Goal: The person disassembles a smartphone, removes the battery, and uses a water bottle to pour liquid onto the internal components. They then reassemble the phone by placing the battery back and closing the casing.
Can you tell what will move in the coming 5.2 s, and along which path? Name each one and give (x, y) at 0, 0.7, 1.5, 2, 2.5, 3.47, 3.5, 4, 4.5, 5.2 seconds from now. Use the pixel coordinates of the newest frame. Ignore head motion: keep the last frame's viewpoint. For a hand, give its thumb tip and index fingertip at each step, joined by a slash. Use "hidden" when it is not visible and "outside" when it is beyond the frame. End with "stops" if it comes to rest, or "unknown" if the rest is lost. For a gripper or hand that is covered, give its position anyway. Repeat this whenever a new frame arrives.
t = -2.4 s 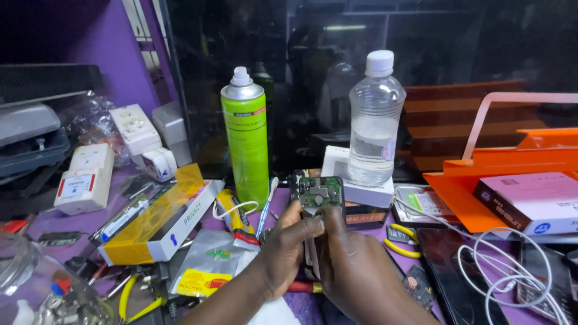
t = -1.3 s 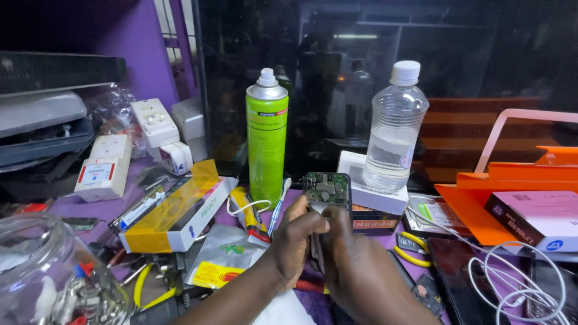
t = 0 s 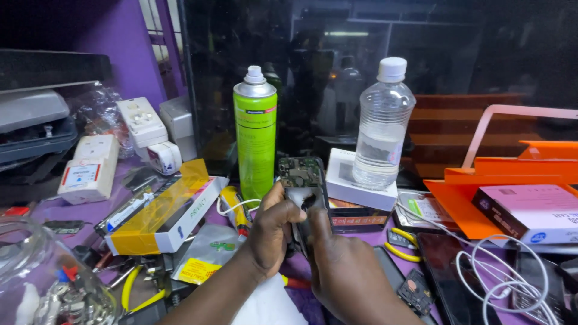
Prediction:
opened smartphone with exposed circuit board: (303, 203) (301, 207) (311, 208) (289, 193) (326, 216) (299, 217) (296, 218) (251, 199) (271, 203) (300, 266)
flat black phone battery with grey label: (304, 230) (305, 235) (315, 232) (302, 211) (321, 250) (316, 252) (315, 253) (338, 250) (358, 247) (356, 233)
thin metal pry tool: hidden hidden (348, 226) (379, 239) hidden hidden hidden hidden hidden hidden
left hand: (300, 214)/(310, 188) (310, 208)/(314, 187) (291, 173)/(348, 195) (269, 166)/(320, 176) (319, 195)/(331, 199) (306, 186)/(317, 208) (305, 186)/(310, 210) (266, 151)/(268, 186) (265, 157)/(324, 209) (299, 216)/(307, 208)
right hand: (316, 256)/(311, 220) (324, 251)/(319, 205) (331, 243)/(322, 209) (382, 252)/(358, 245) (313, 242)/(332, 245) (301, 242)/(338, 260) (302, 242)/(342, 258) (301, 258)/(313, 246) (358, 254)/(342, 239) (361, 230)/(354, 218)

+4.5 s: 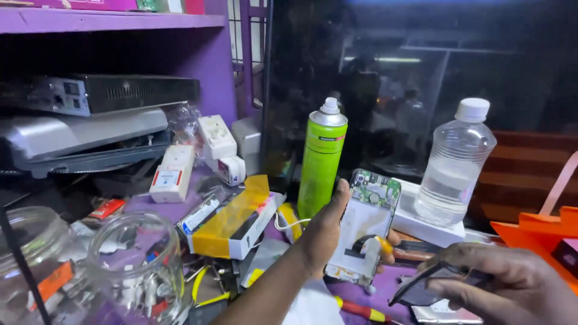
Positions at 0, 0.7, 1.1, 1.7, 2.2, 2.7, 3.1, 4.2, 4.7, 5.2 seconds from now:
opened smartphone with exposed circuit board: (363, 227) (383, 293) (443, 324) stops
flat black phone battery with grey label: (433, 283) (426, 268) (427, 261) (417, 256) (397, 279) (397, 279) (399, 267) (403, 256) (410, 251) (404, 256)
left hand: (342, 181)/(397, 239) (369, 242)/(374, 235) (412, 275)/(402, 270) (410, 247)/(406, 243) (401, 231)/(390, 252) (407, 242)/(399, 251) (403, 237)/(393, 247) (401, 285)/(405, 241) (410, 277)/(407, 256) (402, 241)/(402, 252)
right hand: (434, 291)/(415, 272) (432, 266)/(423, 251) (433, 257)/(422, 252) (426, 253)/(421, 254) (408, 256)/(413, 308) (406, 254)/(395, 278) (404, 255)/(387, 271) (426, 242)/(411, 246) (433, 238)/(414, 252) (401, 266)/(403, 273)

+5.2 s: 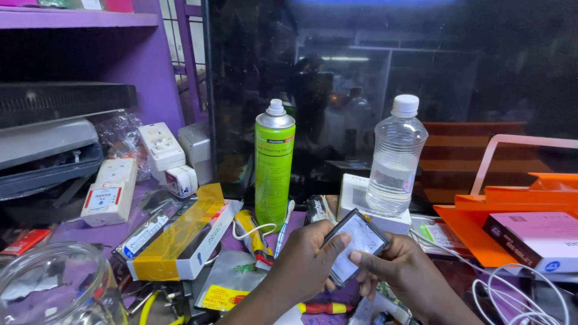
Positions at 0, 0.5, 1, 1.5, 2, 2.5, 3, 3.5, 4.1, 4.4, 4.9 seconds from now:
flat black phone battery with grey label: (353, 246) (345, 229) (352, 221) (360, 221) (361, 223) (366, 225) (366, 229) (371, 238) (354, 252) (357, 263) (357, 253)
left hand: (349, 233)/(350, 243) (333, 220)/(338, 234) (353, 247)/(354, 227) (358, 256)/(355, 240) (347, 235)/(350, 248) (360, 246)/(349, 253) (348, 243)/(353, 254) (357, 251)/(366, 249) (350, 231)/(353, 227) (356, 242)/(357, 237) (360, 245)/(354, 226)
right hand: (351, 256)/(354, 262) (348, 257)/(355, 279) (365, 237)/(367, 265) (371, 238)/(353, 236) (368, 239)/(351, 240) (357, 248)/(361, 258) (353, 254)/(352, 265) (382, 231)/(370, 240) (366, 239)/(361, 264) (372, 243)/(358, 255) (361, 251)/(359, 262)

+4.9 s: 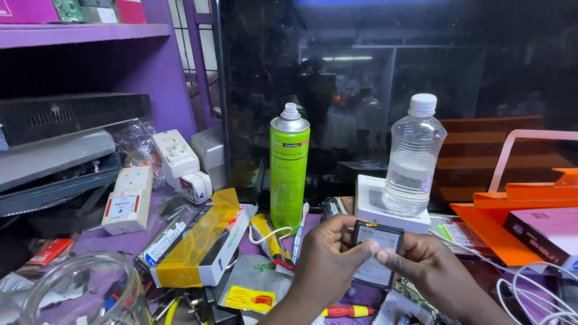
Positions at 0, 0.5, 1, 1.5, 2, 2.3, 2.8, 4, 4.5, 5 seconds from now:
opened smartphone with exposed circuit board: (399, 311) (399, 311) (399, 311) (399, 311) (399, 311) (399, 311) (399, 311) (403, 317) (382, 274) (374, 280)
flat black phone battery with grey label: (376, 255) (381, 249) (385, 252) (376, 252) (383, 244) (357, 212) (378, 202) (368, 200) stops
left hand: (379, 247)/(372, 228) (374, 244)/(365, 230) (368, 240)/(363, 254) (361, 240)/(362, 247) (366, 240)/(357, 217) (340, 210)/(327, 188) (365, 210)/(339, 190) (402, 293)/(379, 315) (362, 247)/(362, 254) (356, 254)/(363, 256)
right hand: (379, 253)/(378, 264) (381, 239)/(373, 251) (370, 244)/(375, 262) (372, 243)/(382, 272) (380, 235)/(396, 275) (474, 194)/(474, 215) (427, 209)/(453, 186) outside/(422, 318) outside (422, 292)/(413, 274)

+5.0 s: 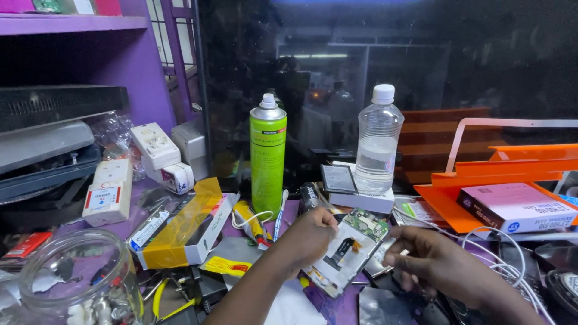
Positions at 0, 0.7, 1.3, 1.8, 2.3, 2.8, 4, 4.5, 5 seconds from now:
opened smartphone with exposed circuit board: (347, 252) (350, 220) (345, 215) (353, 216) (357, 219) (347, 214) (328, 213) (317, 205) (326, 215)
left hand: (331, 230)/(337, 231) (330, 197)/(335, 202) (328, 189)/(344, 194) (352, 225)/(359, 193) (350, 241)/(366, 193) (345, 235)/(350, 187) (338, 220)/(334, 194) (320, 205)/(319, 185) (328, 215)/(323, 192)
right hand: (388, 260)/(381, 246) (357, 237)/(352, 217) (354, 248)/(355, 248) (363, 241)/(358, 241) (365, 234)/(371, 241) (365, 244)/(370, 255) (334, 238)/(336, 237) (328, 232)/(320, 215) (332, 237)/(328, 230)

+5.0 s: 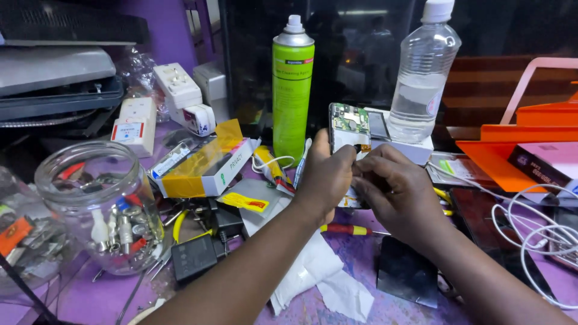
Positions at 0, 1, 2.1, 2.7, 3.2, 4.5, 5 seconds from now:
opened smartphone with exposed circuit board: (350, 155) (357, 154) (373, 144) (376, 146) (376, 151) stops
left hand: (353, 155)/(349, 133) (359, 147)/(360, 124) (390, 155)/(384, 140) (384, 158)/(385, 146) (387, 163)/(392, 149) (383, 166)/(383, 150) (384, 168)/(384, 154)
right hand: (355, 179)/(352, 172) (370, 174)/(357, 161) (384, 158)/(394, 117) (386, 156)/(405, 120) (386, 157)/(409, 123) (405, 142)/(412, 128) (405, 143)/(414, 131)

